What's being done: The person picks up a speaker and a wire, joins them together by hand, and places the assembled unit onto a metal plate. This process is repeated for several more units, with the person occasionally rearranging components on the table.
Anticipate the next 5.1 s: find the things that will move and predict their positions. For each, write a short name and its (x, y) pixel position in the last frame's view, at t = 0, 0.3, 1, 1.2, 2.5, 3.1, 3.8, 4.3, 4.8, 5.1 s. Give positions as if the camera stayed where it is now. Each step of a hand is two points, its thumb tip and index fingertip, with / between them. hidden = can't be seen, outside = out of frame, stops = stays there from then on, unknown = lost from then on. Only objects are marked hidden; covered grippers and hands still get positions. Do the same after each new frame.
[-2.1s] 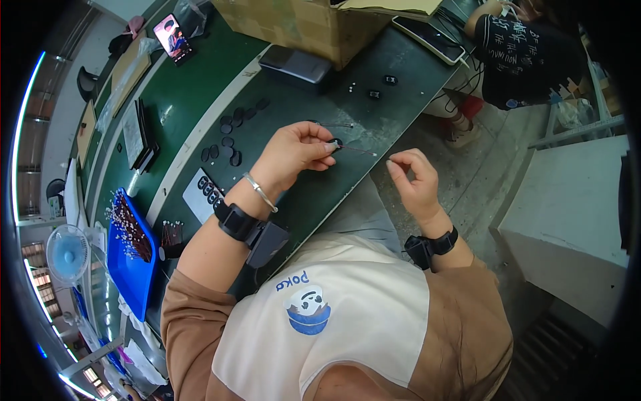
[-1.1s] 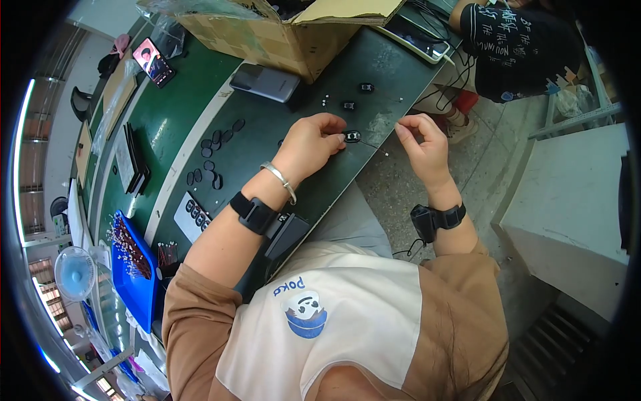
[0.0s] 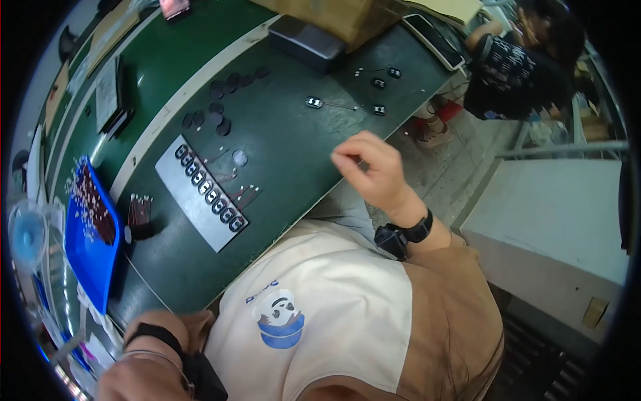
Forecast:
black oval speaker with wire: (182, 151) (182, 151) (182, 151) (182, 151) (182, 151) (190, 145) (186, 159) (212, 192) (218, 199) (220, 206)
left hand: (125, 375)/(176, 398) (94, 348)/(104, 344) (52, 311)/(36, 285) unknown
right hand: (340, 157)/(342, 152) (294, 175)/(293, 171) (298, 176)/(298, 174) (298, 180)/(299, 178) (267, 155)/(267, 155) (262, 152)/(263, 151) (267, 150)/(266, 146) (227, 203)/(207, 180) (233, 198)/(223, 195) (234, 199)/(231, 196)

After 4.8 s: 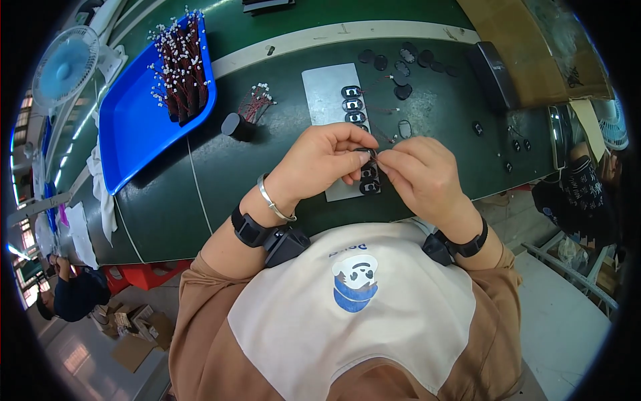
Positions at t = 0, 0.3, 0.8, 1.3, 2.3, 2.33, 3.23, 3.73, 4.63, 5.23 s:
black oval speaker with wire: (365, 153) (368, 163) (365, 162) (367, 163) (373, 168) (373, 168) (376, 176) (370, 182) (373, 174) (369, 162)
black oval cover: hidden hidden hidden hidden hidden hidden hidden hidden (404, 98) (386, 149)
black oval cover: (403, 91) (403, 91) (403, 91) (403, 91) (403, 91) (403, 91) (403, 91) (384, 90) (390, 92) (390, 92)
left hand: (365, 157)/(374, 147) (370, 168)/(379, 158) (371, 169)/(378, 157) (371, 168)/(377, 158) (378, 174)/(382, 146) (379, 175)/(384, 146) (368, 184)/(387, 169) (361, 173)/(380, 163) (362, 167)/(384, 157) (362, 161)/(381, 148)
right hand: (390, 164)/(389, 158) (390, 166)/(394, 163) (390, 170)/(393, 167) (391, 173)/(392, 167) (400, 176)/(402, 160) (395, 178)/(397, 162) (415, 97)/(422, 82) (408, 99)/(400, 89) (411, 108)/(410, 87) (397, 158)/(395, 133)

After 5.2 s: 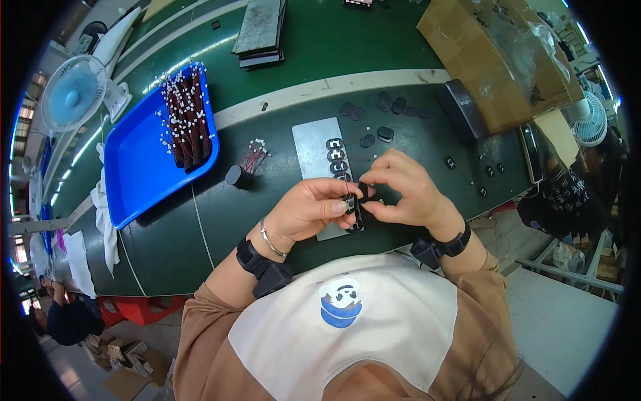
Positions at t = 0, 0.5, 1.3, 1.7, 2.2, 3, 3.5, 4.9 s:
black oval speaker with wire: (350, 204) (353, 206) (349, 190) (356, 193) (358, 191) (350, 187) (351, 191) (335, 188)
black oval cover: (364, 191) (362, 193) (360, 195) (359, 193) (359, 192) (351, 185) (351, 190) (335, 187)
left hand: (343, 203)/(359, 191) (348, 209)/(361, 196) (338, 188)/(355, 179) (344, 187)/(358, 183) (346, 187)/(359, 183) (350, 193)/(355, 181) (347, 198)/(344, 191) (324, 197)/(323, 190)
right hand: (374, 198)/(370, 177) (368, 208)/(364, 180) (363, 212)/(363, 180) (362, 207)/(361, 178) (363, 204)/(360, 176) (358, 196)/(360, 177) (357, 196)/(362, 187) (363, 201)/(363, 194)

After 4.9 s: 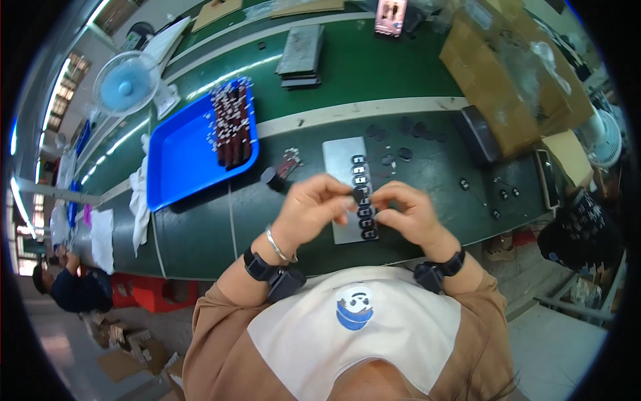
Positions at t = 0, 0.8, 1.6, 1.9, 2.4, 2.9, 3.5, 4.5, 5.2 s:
black oval speaker with wire: (359, 159) (359, 159) (359, 159) (359, 159) (359, 159) (359, 159) (359, 159) (359, 159) (350, 135)
stack of black speakers with red wires: (274, 178) (274, 178) (287, 203) (284, 205) (243, 185) (218, 109) (222, 111) hidden hidden
left hand: (347, 203)/(347, 196) (260, 172)/(260, 173) (291, 213)/(289, 180) (287, 214)/(288, 167) (249, 205)/(237, 145) (223, 121)/(211, 88) (211, 115)/(203, 94) (347, 155)/(347, 131) (351, 139)/(349, 130)
right hand: (381, 211)/(382, 205) (426, 195)/(425, 194) (432, 354)/(410, 358) (488, 316)/(485, 323) (476, 212)/(470, 220) (459, 210)/(455, 216) (441, 209)/(439, 216) (426, 210)/(425, 212) (421, 212)/(422, 213)

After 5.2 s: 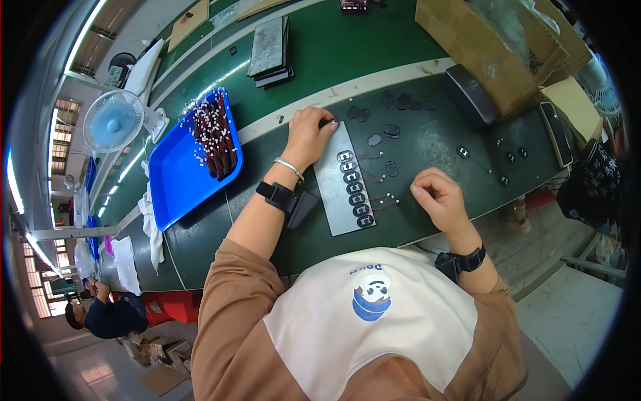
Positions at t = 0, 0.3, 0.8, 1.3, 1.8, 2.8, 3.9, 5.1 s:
black oval speaker with wire: (330, 123) (340, 149) (360, 206) (363, 211) (360, 212) (359, 208) (363, 215) (370, 227)
left hand: (333, 127)/(329, 118) (324, 128)/(324, 122) (356, 200)/(361, 198) (359, 207)/(364, 206) (362, 216)/(367, 209) (363, 209)/(368, 202) (364, 214)/(372, 193) (362, 232)/(380, 218)
right hand: (416, 190)/(417, 191) (420, 192)/(420, 190) (376, 216)/(368, 199) (376, 216)/(376, 208) (380, 216)/(378, 209) (387, 214)/(379, 204) (375, 226)/(373, 208) (411, 212)/(412, 189)

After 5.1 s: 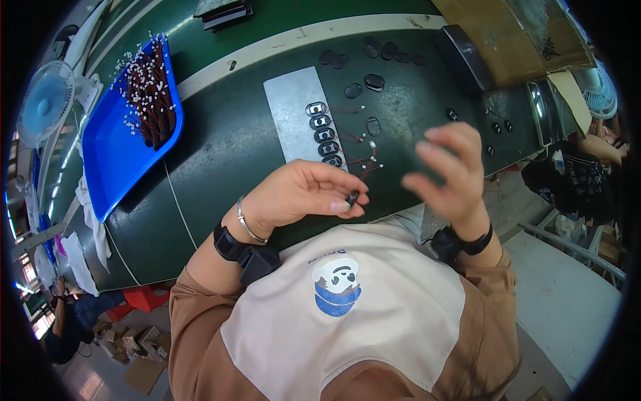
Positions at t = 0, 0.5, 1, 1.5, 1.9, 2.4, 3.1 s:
black oval speaker with wire: (352, 198) (337, 179) (337, 180) (334, 181) (328, 184) (325, 193) (335, 163)
black oval cover: (373, 126) (372, 125) (400, 121) (409, 135) (406, 134) (354, 176) (370, 170)
left hand: (343, 206)/(362, 187) (325, 184)/(344, 163) (327, 184)/(344, 164) (325, 184)/(342, 166) (317, 195)/(336, 173) (318, 202)/(334, 181) (324, 169)/(346, 154)
right hand: (403, 181)/(410, 155) (383, 140)/(372, 124) (399, 134)/(396, 115) (424, 152)/(422, 129) (410, 145)/(405, 126) (356, 188)/(360, 166) (367, 185)/(366, 156)

